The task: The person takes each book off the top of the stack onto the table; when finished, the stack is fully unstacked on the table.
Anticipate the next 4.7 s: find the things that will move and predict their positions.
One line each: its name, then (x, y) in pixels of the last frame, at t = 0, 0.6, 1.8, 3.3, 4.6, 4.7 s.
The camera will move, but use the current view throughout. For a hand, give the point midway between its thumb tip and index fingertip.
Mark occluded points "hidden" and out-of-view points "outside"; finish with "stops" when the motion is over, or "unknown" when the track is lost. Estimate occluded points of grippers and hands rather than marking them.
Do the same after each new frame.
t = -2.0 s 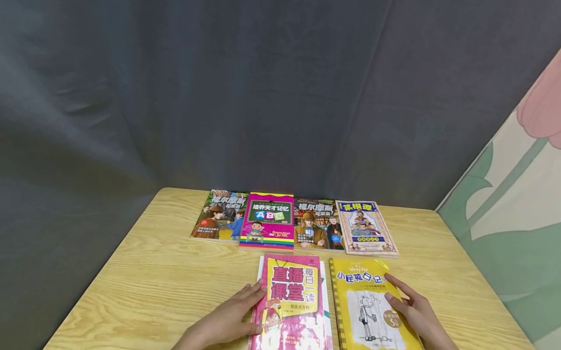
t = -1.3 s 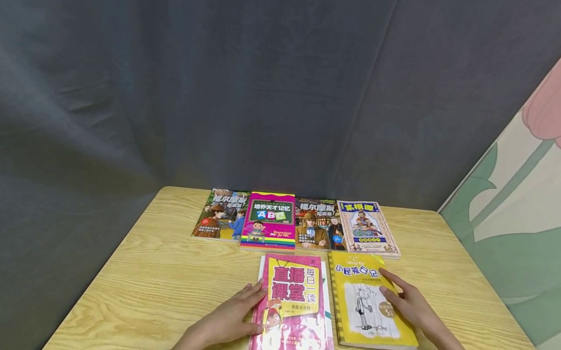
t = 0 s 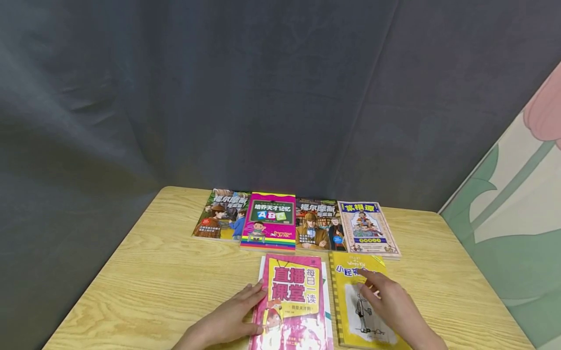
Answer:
pink book with yellow TV graphic: (292, 303) (292, 303) (287, 302) (215, 288) (220, 293) (220, 293)
right hand: (362, 279) (320, 292) (313, 298) stops

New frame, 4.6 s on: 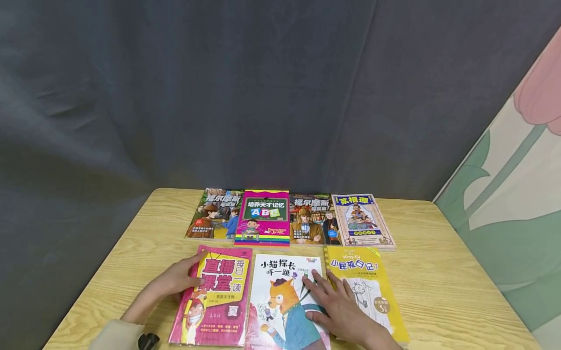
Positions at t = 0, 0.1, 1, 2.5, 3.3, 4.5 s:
left hand: (212, 266) (213, 266) (215, 266) (258, 323) (260, 326) (264, 332)

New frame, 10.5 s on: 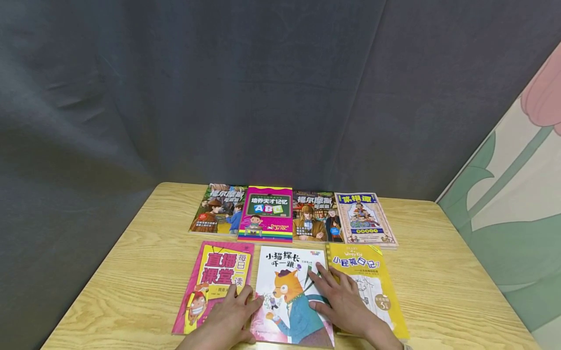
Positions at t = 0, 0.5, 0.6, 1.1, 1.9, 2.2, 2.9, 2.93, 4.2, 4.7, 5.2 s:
left hand: (270, 321) (269, 321) (269, 321) (270, 321) (269, 321) (269, 320) (269, 321) (269, 321) (266, 308) (265, 312) (264, 313)

